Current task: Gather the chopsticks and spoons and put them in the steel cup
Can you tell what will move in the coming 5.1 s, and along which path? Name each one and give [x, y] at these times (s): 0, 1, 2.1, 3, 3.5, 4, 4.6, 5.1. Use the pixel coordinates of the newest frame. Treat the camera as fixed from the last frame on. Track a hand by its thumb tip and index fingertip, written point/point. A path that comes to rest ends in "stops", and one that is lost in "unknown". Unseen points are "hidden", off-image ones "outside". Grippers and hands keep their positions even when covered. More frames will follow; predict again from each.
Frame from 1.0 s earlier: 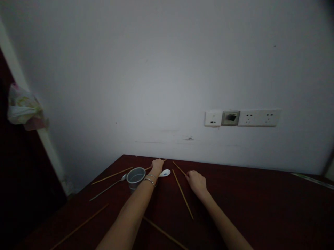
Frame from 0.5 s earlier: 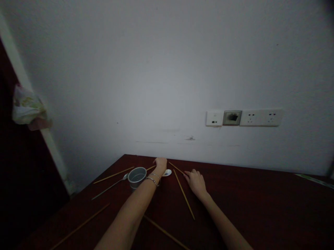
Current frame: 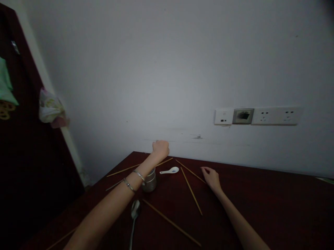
long brown chopstick: [74, 231] [74, 231] [74, 231] [74, 231] [82, 228] [95, 242] [97, 235] [97, 235]
long brown chopstick: [170, 222] [170, 222] [170, 222] [160, 221] stops
large steel spoon: [134, 222] [134, 222] [130, 235] [129, 242] stops
slender steel spoon: [119, 183] [119, 183] [119, 183] [119, 183] [119, 183] [119, 183] [125, 179] [126, 179]
left hand: [165, 148]/[165, 147] [146, 165]/[144, 170] [132, 227]/[129, 230] [131, 216]/[123, 230] [103, 209]/[103, 207] [104, 213]/[96, 223] [118, 184]/[118, 182] [120, 180]/[123, 181]
right hand: [203, 168]/[201, 168] [201, 170]/[200, 171] [171, 215]/[169, 204] [161, 211]/[160, 201] [160, 212]/[160, 202] [160, 212]/[160, 203] [174, 176]/[170, 171] [172, 176]/[171, 171]

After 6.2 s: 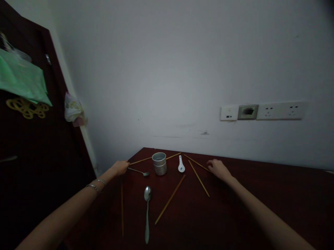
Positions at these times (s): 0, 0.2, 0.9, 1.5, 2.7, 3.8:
left hand: [127, 167]/[129, 168] [128, 166]/[131, 167] [136, 163]/[138, 164] [133, 148]/[134, 144] [244, 208]/[241, 198] [242, 211]/[240, 200]
right hand: [210, 166]/[208, 165] [209, 169]/[208, 168] [199, 169]/[200, 169] [220, 174]/[218, 172] [263, 207]/[259, 197] [266, 213]/[260, 201]

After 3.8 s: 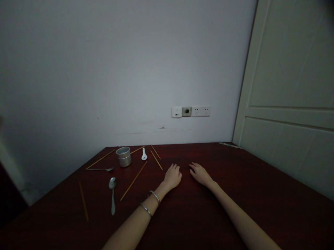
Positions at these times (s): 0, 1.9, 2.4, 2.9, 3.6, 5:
long brown chopstick: [83, 200] [83, 200] [86, 186] [88, 173] [170, 152] [172, 162]
long brown chopstick: [134, 180] [134, 180] [135, 182] [141, 170] [175, 150] [174, 157]
right hand: [191, 170]/[189, 165] [137, 173]/[141, 171] [137, 173]/[139, 172] [142, 163]/[143, 164] [171, 141]/[171, 145] [170, 149]/[172, 153]

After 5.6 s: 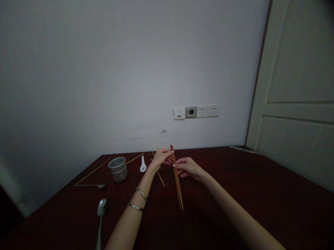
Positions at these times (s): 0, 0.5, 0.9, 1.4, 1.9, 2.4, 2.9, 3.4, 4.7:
long brown chopstick: [176, 178] [176, 178] [175, 179] [174, 180] [174, 181] [174, 182] [173, 188] [166, 210] [179, 227]
long brown chopstick: [177, 177] [177, 178] [177, 179] [176, 180] [176, 181] [176, 182] [175, 188] [168, 211] [181, 227]
left hand: [175, 151]/[174, 155] [175, 152]/[173, 156] [175, 153]/[173, 156] [174, 153]/[173, 156] [175, 154]/[174, 157] [175, 156]/[171, 162] [171, 161]/[169, 166] [166, 179]/[165, 184] [177, 189]/[173, 187]
right hand: [172, 166]/[175, 167] [172, 167]/[174, 168] [172, 168]/[174, 169] [172, 169]/[172, 170] [172, 170]/[173, 172] [171, 171]/[174, 173] [170, 176]/[172, 178] [180, 171]/[181, 176] [189, 170]/[189, 173]

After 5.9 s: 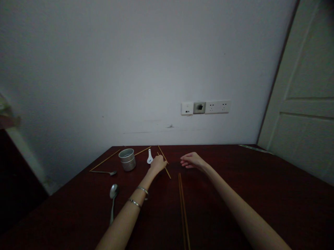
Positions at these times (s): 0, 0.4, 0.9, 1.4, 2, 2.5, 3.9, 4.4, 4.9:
light wooden chopstick: [163, 153] [163, 153] [163, 153] [162, 153] [176, 150] [185, 157] [182, 161] [183, 168] [185, 171]
light wooden chopstick: [164, 165] [164, 165] [163, 165] [163, 165] [166, 152] [179, 157] [180, 159] [180, 166] [184, 171]
left hand: [166, 161]/[164, 163] [162, 160]/[160, 161] [163, 161]/[161, 162] [163, 162]/[161, 161] [166, 150]/[166, 155] [180, 152]/[178, 159] [178, 151]/[179, 156] [178, 150]/[179, 152] [180, 154]/[181, 156]
right hand: [182, 158]/[182, 160] [170, 154]/[170, 154] [162, 155]/[164, 153] [163, 154]/[164, 153] [176, 151]/[176, 151] [185, 160]/[185, 157] [181, 162]/[180, 160] [181, 170]/[181, 168] [183, 172]/[183, 170]

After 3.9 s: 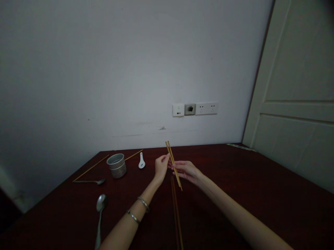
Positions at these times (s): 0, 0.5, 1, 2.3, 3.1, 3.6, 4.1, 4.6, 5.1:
light wooden chopstick: [175, 165] [176, 172] [178, 175] [178, 179] [189, 201] [186, 212] [186, 213] stops
light wooden chopstick: [173, 164] [173, 171] [176, 175] [175, 178] [186, 201] [184, 212] [183, 212] stops
left hand: [170, 154]/[172, 159] [170, 154]/[171, 156] [173, 157]/[173, 159] [175, 162]/[174, 164] [173, 170]/[170, 175] [176, 188]/[171, 191] stops
right hand: [173, 166]/[172, 164] [174, 175]/[174, 172] [176, 176]/[176, 174] [176, 176]/[177, 174] [186, 196]/[188, 191] [184, 206]/[185, 198] [183, 206]/[184, 199] [182, 206]/[184, 201] [182, 206]/[183, 203]

